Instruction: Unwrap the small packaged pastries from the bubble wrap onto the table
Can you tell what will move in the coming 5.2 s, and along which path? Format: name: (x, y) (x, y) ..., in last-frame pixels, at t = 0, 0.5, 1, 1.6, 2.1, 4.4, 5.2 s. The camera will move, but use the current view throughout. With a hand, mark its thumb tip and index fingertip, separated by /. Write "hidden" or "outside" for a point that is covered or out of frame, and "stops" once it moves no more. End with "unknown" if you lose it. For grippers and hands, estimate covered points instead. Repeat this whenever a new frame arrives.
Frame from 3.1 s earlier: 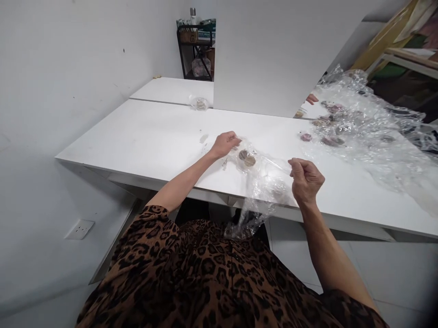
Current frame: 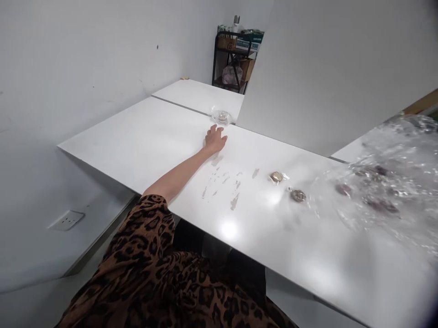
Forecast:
clear plastic wrap: (222, 117) (233, 124) (245, 131) (254, 199) (245, 188) (366, 191) hidden
round brown pastry: hidden hidden hidden (245, 201) (245, 178) (272, 198) hidden
left hand: (225, 138)/(224, 129) (234, 120)/(235, 116) (233, 123)/(231, 128) (248, 189)/(238, 191) (238, 161)/(235, 166) (288, 208)/(284, 185) (224, 128)/(223, 125)

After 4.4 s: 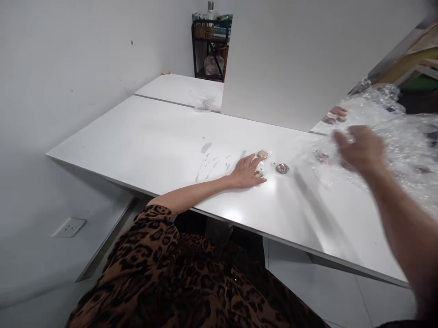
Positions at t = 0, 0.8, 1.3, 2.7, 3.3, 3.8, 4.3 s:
clear plastic wrap: (205, 103) (205, 103) (205, 103) (255, 166) (264, 145) (261, 146) (258, 147)
round pink pastry: hidden hidden hidden (255, 170) (254, 155) (273, 185) (273, 185)
round tan pastry: hidden hidden hidden (251, 177) (256, 169) (247, 193) hidden
left hand: (272, 179)/(268, 160) (209, 118)/(208, 114) (213, 118)/(211, 110) (238, 152)/(236, 156) (274, 111)/(270, 117) (261, 153)/(259, 130) (254, 170)/(255, 160)
right hand: (333, 125)/(335, 125) (329, 154)/(321, 150) (305, 171)/(302, 157) (281, 170)/(285, 173) (266, 144)/(276, 138) unknown

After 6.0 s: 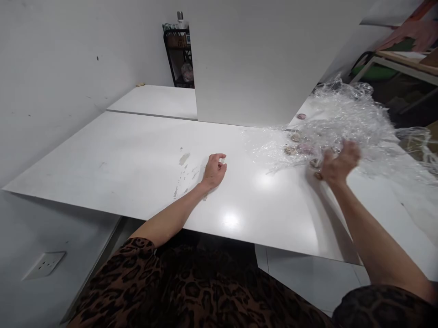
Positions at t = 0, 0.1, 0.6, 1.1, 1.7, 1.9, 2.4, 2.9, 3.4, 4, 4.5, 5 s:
clear plastic wrap: hidden hidden hidden (186, 111) (186, 111) (186, 111) (185, 127) (200, 173) (207, 177) (220, 174) (217, 184) (211, 188)
round brown pastry: hidden hidden hidden hidden hidden hidden hidden hidden hidden (210, 157) (214, 172) (217, 173)
round grayish pastry: hidden hidden hidden hidden hidden hidden hidden hidden hidden (226, 148) (226, 176) (230, 174)
left hand: (223, 165)/(226, 159) (223, 165)/(226, 159) (224, 166)/(226, 159) (223, 165)/(226, 159) (198, 132)/(199, 125) (197, 129)/(197, 119) (203, 179)/(204, 161) (196, 184)/(199, 177) (206, 168)/(196, 156) (209, 158)/(203, 161) (219, 189)/(215, 189) (205, 192)/(199, 191)
right hand: (326, 151)/(342, 141) (287, 163)/(286, 154) (309, 176)/(313, 176) unknown

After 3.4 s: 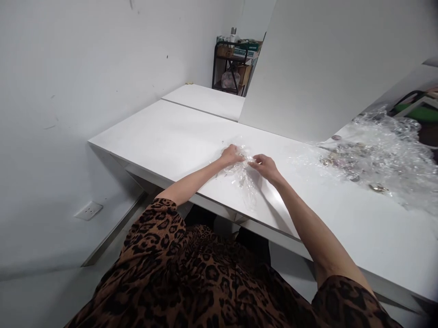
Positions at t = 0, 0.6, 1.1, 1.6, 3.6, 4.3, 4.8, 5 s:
clear plastic wrap: (243, 169) (260, 166) (256, 174) (253, 174) (271, 164) (316, 156) stops
round brown pastry: hidden (261, 147) (261, 161) (263, 162) hidden hidden hidden hidden
round grayish pastry: hidden (272, 145) (264, 170) (267, 169) (290, 161) hidden hidden hidden
left hand: (246, 159)/(236, 148) (257, 149)/(251, 150) (261, 176)/(257, 176) (247, 177)/(242, 174) (248, 156)/(249, 150) (252, 155)/(256, 149) (247, 154)/(252, 148) (244, 155)/(249, 148)
right hand: (250, 158)/(258, 158) (284, 154)/(288, 160) (269, 164)/(277, 156) (276, 156)/(280, 147) (291, 176)/(288, 174) (348, 164)/(352, 163) (323, 195)/(320, 186) (328, 187)/(329, 180)

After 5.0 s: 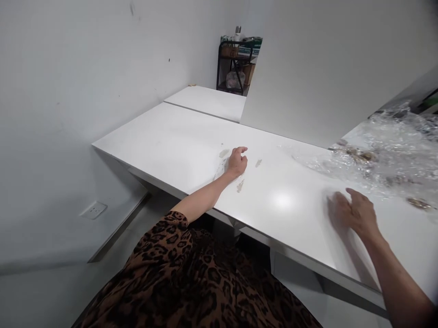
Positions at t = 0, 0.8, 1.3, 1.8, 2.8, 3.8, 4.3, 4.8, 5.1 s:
clear plastic wrap: (318, 163) (297, 182) (319, 183) (343, 177) (343, 177) (343, 177) hidden hidden hidden
clear plastic wrap: hidden hidden (241, 103) (241, 103) (240, 107) (268, 178) (273, 187) (279, 184) (283, 186)
round dark brown pastry: hidden hidden hidden (241, 101) hidden (267, 181) (272, 180) (274, 182) (275, 186)
left hand: (243, 157)/(248, 150) (279, 190)/(287, 169) (278, 188)/(287, 173) (263, 162)/(267, 154) (232, 97)/(236, 100) (265, 174)/(266, 161) (273, 162)/(265, 169) (271, 148)/(263, 156) (293, 147)/(290, 150)
right hand: (336, 194)/(338, 186) (295, 196)/(285, 191) (332, 182)/(324, 178) (341, 182)/(357, 170) (279, 188)/(277, 175) (281, 175)/(282, 180) (282, 177)/(279, 180) (304, 174)/(300, 172) (303, 170)/(303, 172)

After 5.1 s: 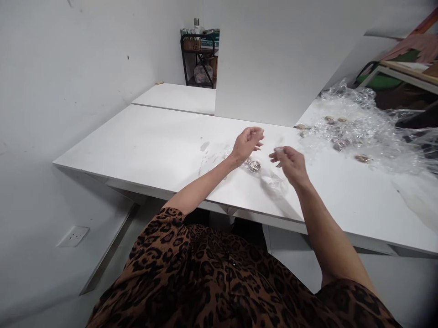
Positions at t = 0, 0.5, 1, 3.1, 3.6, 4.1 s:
clear plastic wrap: (261, 166) (313, 136) (306, 122) (229, 153) (224, 151) (219, 149)
round dark brown pastry: (254, 167) (291, 143) hidden hidden hidden hidden
left hand: (263, 130)/(262, 133) (253, 155)/(255, 152) (254, 161)/(273, 153) unknown
right hand: (275, 148)/(275, 150) (321, 105)/(320, 104) (329, 78)/(339, 79) (238, 153)/(236, 146) (233, 159)/(233, 155) (225, 154)/(220, 152)

